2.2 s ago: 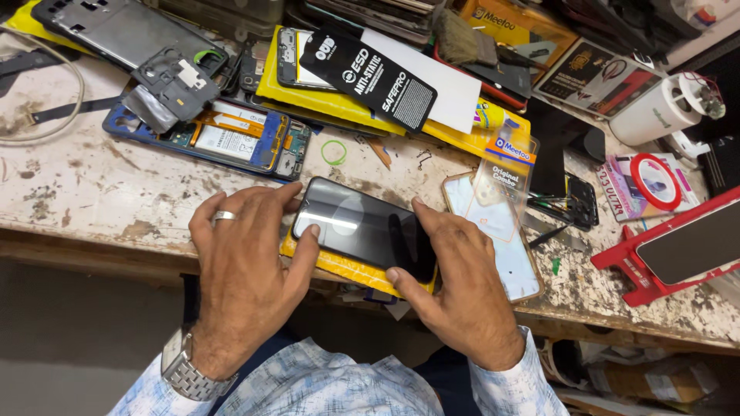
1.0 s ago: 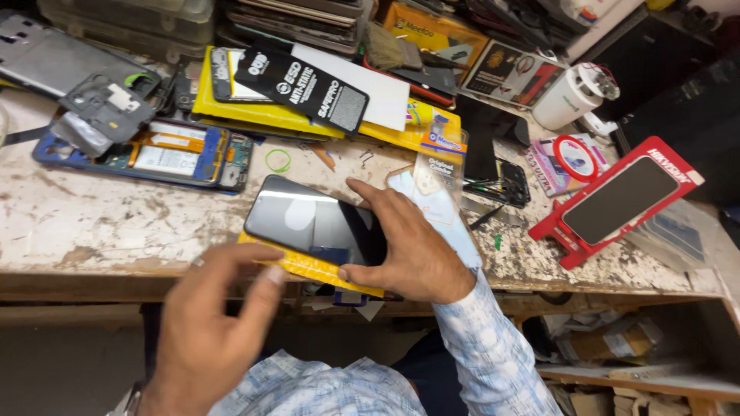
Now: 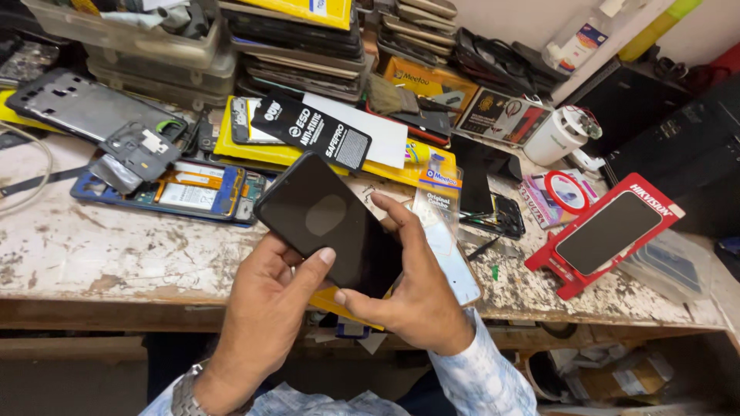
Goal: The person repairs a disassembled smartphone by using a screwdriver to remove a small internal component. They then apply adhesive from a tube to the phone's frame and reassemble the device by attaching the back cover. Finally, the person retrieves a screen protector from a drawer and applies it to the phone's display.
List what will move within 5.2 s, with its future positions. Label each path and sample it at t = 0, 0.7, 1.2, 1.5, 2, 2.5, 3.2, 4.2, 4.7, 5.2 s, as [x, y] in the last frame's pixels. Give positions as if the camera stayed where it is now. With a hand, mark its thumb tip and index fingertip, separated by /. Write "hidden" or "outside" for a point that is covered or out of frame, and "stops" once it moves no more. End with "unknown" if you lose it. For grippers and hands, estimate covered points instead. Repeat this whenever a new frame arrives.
black smartphone: [331, 228] [339, 242] [336, 244] [335, 245] [321, 241] [321, 244] [324, 246] [282, 242] [319, 278] [322, 279]
left hand: [325, 254]/[327, 224] [342, 278]/[345, 248] [336, 281]/[336, 258] [335, 284]/[335, 258] [320, 279]/[324, 250] [320, 281]/[323, 252] [319, 281]/[325, 245] [306, 270]/[283, 218] [320, 305]/[328, 275] [321, 302]/[329, 281]
right hand: [340, 298]/[378, 193] [335, 253]/[337, 235] [346, 236]/[342, 240] [355, 225]/[339, 229] [373, 247]/[367, 227] [376, 249]/[365, 226] [392, 243]/[374, 222] [357, 281]/[371, 254] [383, 235]/[384, 212] [395, 233]/[388, 212]

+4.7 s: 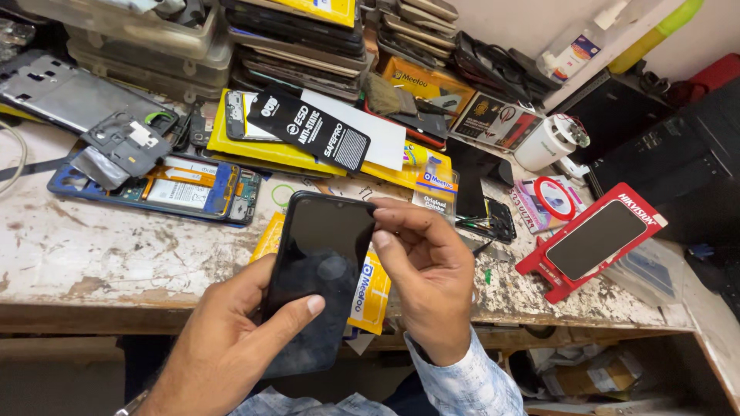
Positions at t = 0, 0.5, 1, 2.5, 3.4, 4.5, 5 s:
black smartphone: [314, 281] [317, 281] [321, 281] [326, 276] [313, 269] outside hidden
left hand: [315, 308]/[323, 276] [316, 305]/[324, 283] [317, 305]/[323, 285] [320, 301]/[322, 270] [311, 290]/[322, 263] outside/[7, 199] unknown
right hand: [381, 237]/[382, 214] [392, 235]/[386, 214] [398, 233]/[389, 213] [400, 237]/[393, 211] [396, 251]/[397, 210] [121, 217]/[151, 121] unknown

